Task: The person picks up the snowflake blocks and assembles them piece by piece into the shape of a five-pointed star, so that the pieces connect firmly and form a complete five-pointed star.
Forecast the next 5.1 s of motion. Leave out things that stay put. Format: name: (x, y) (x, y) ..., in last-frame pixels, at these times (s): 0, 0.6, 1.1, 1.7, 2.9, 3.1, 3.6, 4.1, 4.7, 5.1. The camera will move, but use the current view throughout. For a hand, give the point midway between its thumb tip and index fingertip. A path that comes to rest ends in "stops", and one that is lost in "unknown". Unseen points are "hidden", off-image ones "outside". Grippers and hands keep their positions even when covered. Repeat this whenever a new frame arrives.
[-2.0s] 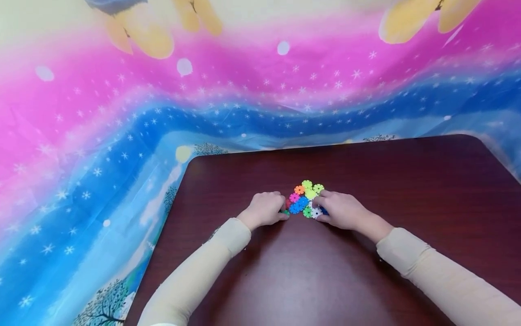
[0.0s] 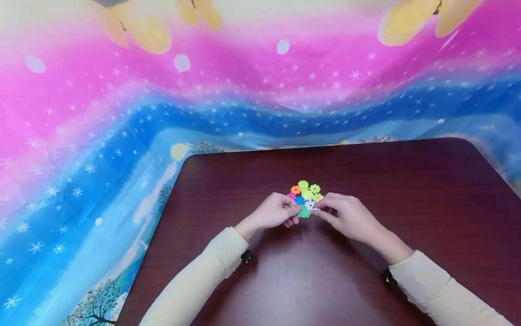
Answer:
dark green snowflake block: (301, 210) (304, 210) (303, 208) (297, 205) (303, 208) (305, 210) (305, 211) (295, 217) (284, 234) (279, 232)
white snowflake block: (314, 211) (313, 211) (311, 206) (304, 203) (310, 204) (310, 205) (311, 207) (303, 214) (292, 233) (288, 230)
blue snowflake block: (321, 211) (321, 211) (321, 211) (323, 210) (314, 211) (314, 211) (311, 212) (303, 220) (290, 240) (286, 239)
left hand: (304, 214) (308, 214) (305, 211) (299, 206) (308, 211) (309, 212) (310, 214) (298, 221) (284, 237) (274, 220)
right hand: (317, 215) (316, 214) (319, 210) (327, 216) (319, 214) (318, 215) (316, 217) (316, 217) (323, 198) (323, 197)

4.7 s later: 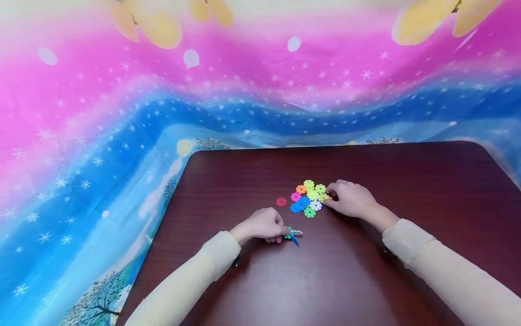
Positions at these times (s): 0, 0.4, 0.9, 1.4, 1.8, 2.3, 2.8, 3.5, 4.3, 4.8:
red snowflake block: (281, 202) (281, 202) (282, 200) (283, 199) (294, 196) (302, 201) stops
yellow snowflake block: (324, 197) (325, 196) (324, 195) (325, 194) (322, 195) (315, 198) stops
left hand: (289, 237) (279, 219) (284, 201) (287, 199) (295, 195) (306, 201) stops
right hand: (329, 199) (328, 197) (329, 197) (330, 195) (327, 198) (319, 201) (318, 205) (315, 206) (333, 201) (335, 204)

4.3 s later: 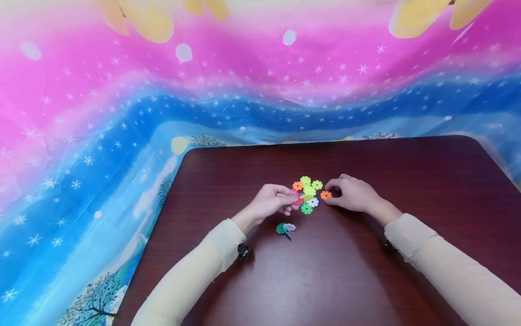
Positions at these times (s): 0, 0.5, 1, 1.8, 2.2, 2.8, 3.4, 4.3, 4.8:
red snowflake block: (298, 199) (299, 200) (302, 200) (305, 203) (305, 206) (291, 205) (274, 210) (270, 213) (270, 213)
yellow snowflake block: (308, 197) (309, 196) (311, 196) (314, 198) (311, 201) (297, 201) (282, 208) (276, 208) (276, 208)
orange snowflake block: (326, 195) (328, 200) (323, 202) (314, 204) (311, 207) (296, 208) (281, 214) stops
left hand: (302, 199) (303, 198) (306, 200) (311, 204) (309, 204) (294, 205) (278, 213) (293, 193) (296, 193)
right hand: (329, 197) (332, 201) (326, 206) (319, 209) (314, 210) (326, 190) (321, 187) (325, 190) (324, 190)

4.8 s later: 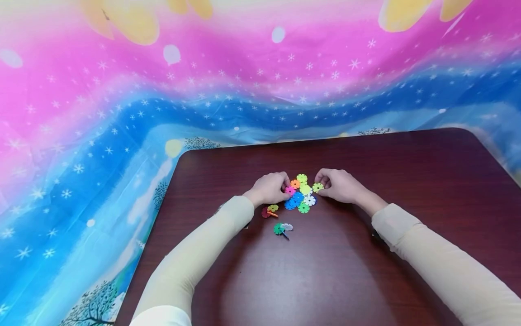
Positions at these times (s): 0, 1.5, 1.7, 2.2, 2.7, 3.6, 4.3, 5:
pink snowflake block: (290, 191) (302, 195) (302, 196) (296, 195) (293, 196) (298, 199) (298, 202) (270, 194)
yellow snowflake block: (317, 187) (311, 194) (310, 194) (305, 198) (303, 199) (306, 203) (307, 205) (277, 195)
white snowflake block: (309, 200) (309, 200) (309, 200) (309, 200) (311, 200) (309, 194) (306, 197) (275, 189)
left hand: (293, 193) (305, 194) (305, 194) (299, 193) (296, 194) (302, 197) (303, 199) (273, 192)
right hand: (320, 189) (314, 197) (313, 197) (314, 196) (312, 201) (312, 196) (310, 199) (319, 202)

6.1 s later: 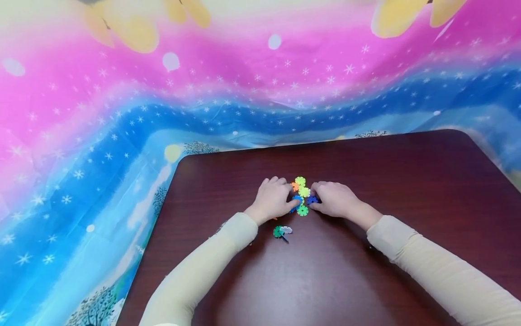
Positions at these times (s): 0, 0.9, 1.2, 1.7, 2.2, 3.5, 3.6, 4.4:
navy snowflake block: (311, 200) (310, 198) (309, 195) (309, 195) (307, 194) (298, 194) (299, 195) (305, 202)
right hand: (315, 203) (314, 200) (313, 197) (312, 198) (311, 198) (310, 192) (310, 191) (310, 197)

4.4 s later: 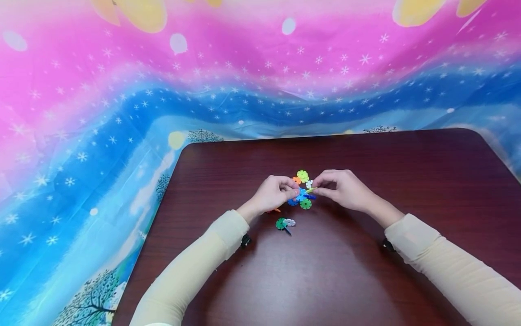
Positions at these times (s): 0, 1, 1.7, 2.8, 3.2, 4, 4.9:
navy snowflake block: (311, 197) (310, 212) (308, 225) stops
light blue snowflake block: (302, 195) (301, 210) (300, 221) stops
yellow snowflake block: (310, 190) (311, 206) (308, 218) stops
light blue snowflake block: hidden hidden hidden (299, 200) (303, 194) (302, 193) (295, 186)
left hand: (302, 193) (305, 206) (306, 213) (302, 200) (304, 193) (304, 191) (298, 184)
right hand: (316, 192) (318, 192) (314, 186) (317, 190) (317, 191) (314, 192) (311, 201)

